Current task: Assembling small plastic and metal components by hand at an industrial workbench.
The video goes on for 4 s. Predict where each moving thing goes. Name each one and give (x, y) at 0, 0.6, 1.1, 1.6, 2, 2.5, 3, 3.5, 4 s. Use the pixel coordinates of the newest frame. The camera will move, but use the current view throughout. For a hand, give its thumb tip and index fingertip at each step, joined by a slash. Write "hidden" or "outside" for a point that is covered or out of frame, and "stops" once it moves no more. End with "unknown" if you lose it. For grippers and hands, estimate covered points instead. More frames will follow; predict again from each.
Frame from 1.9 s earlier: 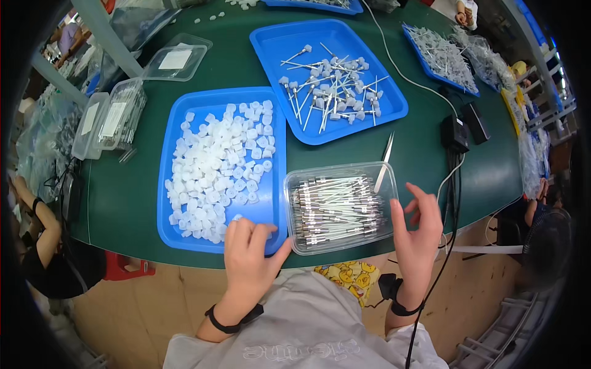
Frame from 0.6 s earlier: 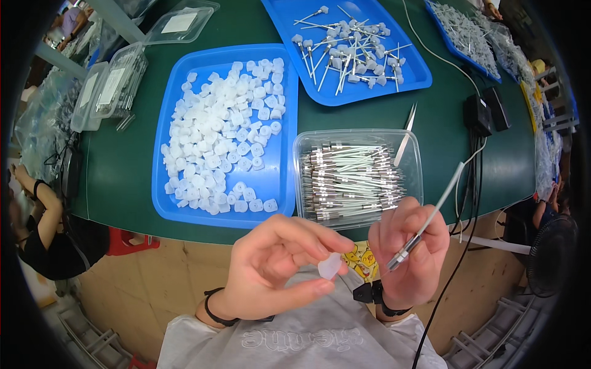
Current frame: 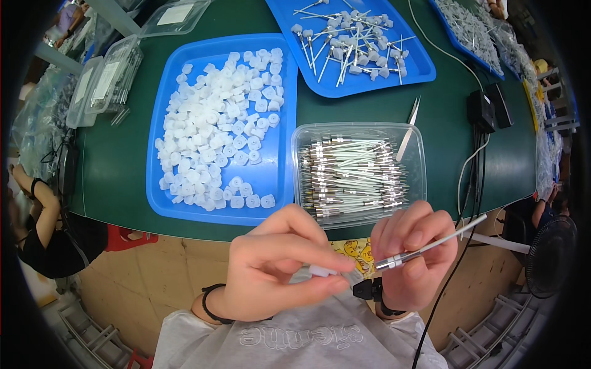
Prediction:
translucent white plastic cap: (321, 270) (339, 270) (336, 281) (337, 274) (337, 269) (338, 268) (336, 278) (340, 279) (343, 281)
metal-tipped rod with white sleeve: (428, 247) (413, 299) (405, 318) (390, 320) (390, 316) (391, 309) (391, 315) (399, 320) (401, 287)
left hand: (339, 292)/(334, 269) (332, 276)/(332, 249) (334, 294)/(325, 265) (337, 290)/(321, 260) (326, 287)/(323, 259) (328, 284)/(326, 257) (337, 289)/(330, 262) (344, 301)/(328, 298) (352, 282)/(337, 274)
right hand: (402, 271)/(415, 241) (354, 306)/(403, 293) (354, 314)/(395, 309) (347, 308)/(383, 313) (348, 304)/(382, 306) (350, 299)/(385, 301) (350, 307)/(383, 310) (351, 315)/(390, 313) (337, 295)/(381, 277)

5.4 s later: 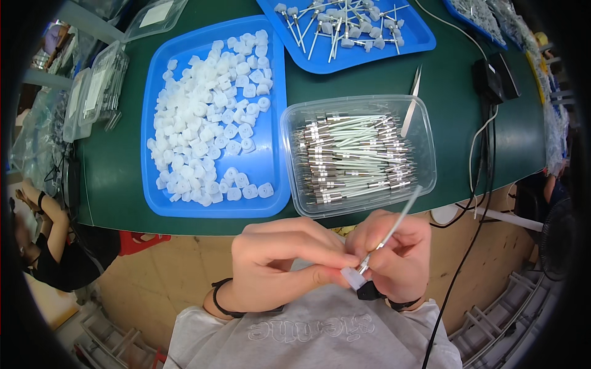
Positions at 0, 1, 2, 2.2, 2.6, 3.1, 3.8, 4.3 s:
translucent white plastic cap: (241, 180) (231, 179) (289, 250) (305, 262) (292, 267) (312, 267) (311, 284) (317, 285)
metal-tipped rod with white sleeve: hidden hidden (416, 255) (445, 282) (425, 239) (422, 274) (402, 313) (407, 305)
left hand: (345, 279)/(345, 258) (244, 182)/(236, 164) (282, 252)/(290, 219) (299, 275)/(308, 238) (312, 283)/(289, 251) (312, 291)/(306, 241) (301, 283)/(337, 259) (306, 283)/(343, 265)
right hand: (365, 261)/(363, 246) (360, 150)/(354, 131) (425, 233)/(414, 223) (439, 292)/(423, 282) (414, 269)/(391, 235) (373, 298)/(386, 265) (343, 306)/(352, 294) (339, 301)/(359, 288)

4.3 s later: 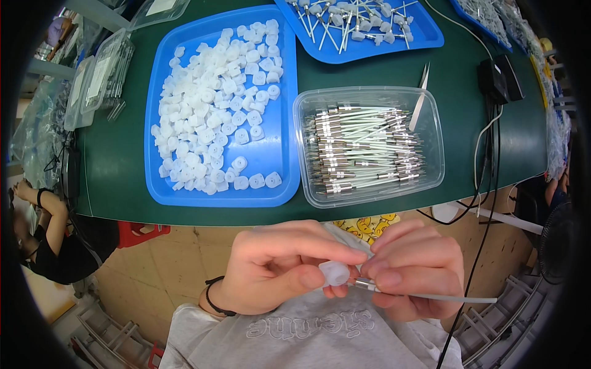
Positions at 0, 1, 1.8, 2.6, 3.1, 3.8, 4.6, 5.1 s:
translucent white plastic cap: (334, 273) (334, 270) (343, 277) (355, 267) (370, 254) (361, 270) (354, 260) (331, 254)
metal-tipped rod with white sleeve: (422, 295) (410, 308) (417, 310) (423, 275) (419, 223) (392, 223) (390, 213) (361, 210)
left hand: (323, 271)/(355, 255) (327, 268)/(354, 254) (339, 283)/(357, 260) (359, 277)/(358, 243) (372, 288)/(361, 234) (354, 282)/(351, 264) (349, 257)/(347, 247) (340, 255)/(328, 245)
right hand: (350, 294)/(375, 277) (348, 295)/(366, 285) (355, 311)/(373, 293) (356, 275)/(383, 260) (383, 246)/(386, 225) (373, 245)/(371, 243) (364, 242)/(355, 236) (343, 234)/(335, 224)

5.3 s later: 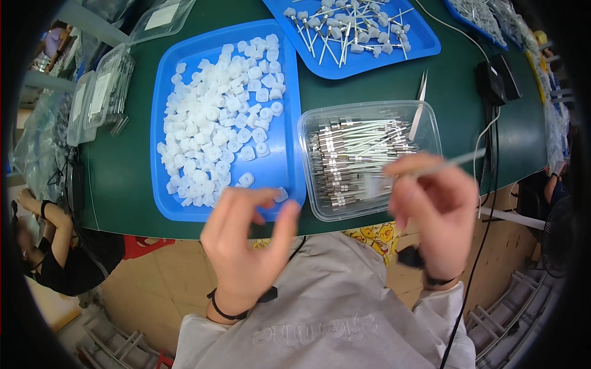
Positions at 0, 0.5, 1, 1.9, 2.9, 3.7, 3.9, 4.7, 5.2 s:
translucent white plastic cap: (264, 197) (264, 197) (262, 197) (342, 269) (342, 274) (349, 281) (348, 281) (346, 287) (348, 288)
metal-tipped rod with white sleeve: hidden hidden hidden (431, 226) (439, 281) (400, 328) (397, 328) (408, 321) (403, 323)
left hand: (285, 206)/(274, 199) (268, 197)/(260, 192) (265, 203)/(262, 190) (318, 274)/(331, 243) (328, 282)/(339, 255) (343, 294)/(334, 262) (342, 295)/(334, 260) (334, 304)/(346, 267) unknown
right hand: (401, 188)/(389, 171) (413, 117)/(403, 91) (419, 138)/(414, 128) (400, 263)/(405, 229) (383, 284)/(415, 272) (357, 300)/(394, 318) (359, 301)/(393, 318) (360, 301)/(399, 313) (357, 309)/(394, 316)

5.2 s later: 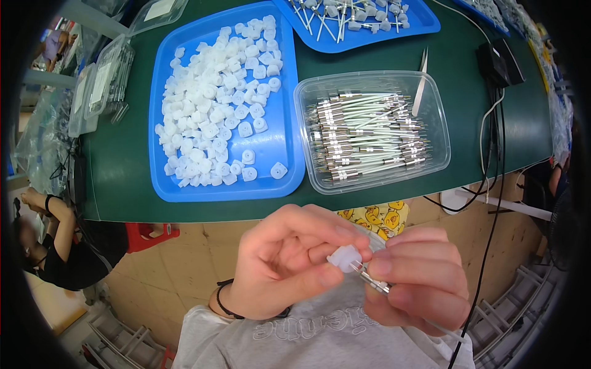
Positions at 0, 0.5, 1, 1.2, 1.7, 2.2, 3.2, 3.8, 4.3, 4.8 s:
translucent white plastic cap: (345, 262) (346, 264) (346, 261) (346, 262) (348, 264) (354, 291) (365, 298) (366, 266) (369, 264) (363, 250)
metal-tipped rod with white sleeve: (409, 305) (413, 312) (415, 308) (411, 307) (397, 302) (389, 307) (422, 260) (392, 224) (393, 222) (386, 213)
right hand: (358, 290)/(398, 295) (355, 292)/(402, 298) (355, 282)/(398, 292) (355, 290)/(396, 293) (360, 296)/(395, 296) (357, 303)/(399, 301) (382, 297)/(405, 261) (384, 256)/(378, 225) (387, 250)/(378, 224) (378, 241)/(370, 213)

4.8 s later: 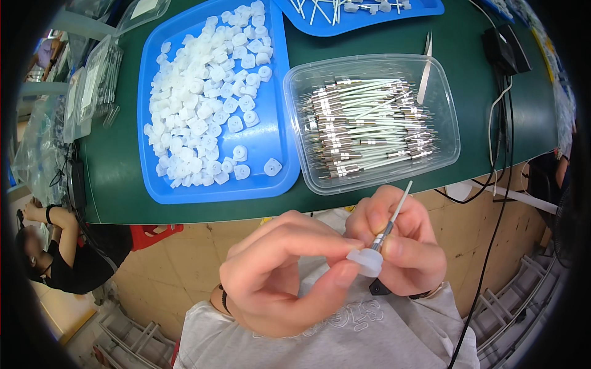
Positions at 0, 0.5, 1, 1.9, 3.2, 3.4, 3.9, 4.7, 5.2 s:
translucent white plastic cap: (366, 261) (365, 263) (370, 269) (345, 297) (414, 77) (421, 33) (450, 35) outside (469, 45)
metal-tipped rod with white sleeve: (392, 219) (394, 221) (397, 223) (386, 278) (476, 76) (453, 50) (485, 29) outside (487, 29)
left hand: (342, 264)/(343, 246) (351, 271)/(353, 244) (352, 279)/(356, 254) (337, 299)/(340, 291) (278, 208)/(271, 196) (251, 158)/(250, 151) (268, 158)/(266, 157) (273, 158)/(269, 155) (273, 156)/(271, 148)
right hand: (383, 250)/(374, 219) (385, 249)/(379, 216) (385, 255)/(381, 219) (369, 291)/(368, 277) (448, 87)/(435, 71) (444, 52)/(434, 32) (470, 31)/(461, 28) outside (482, 40)/(475, 37)

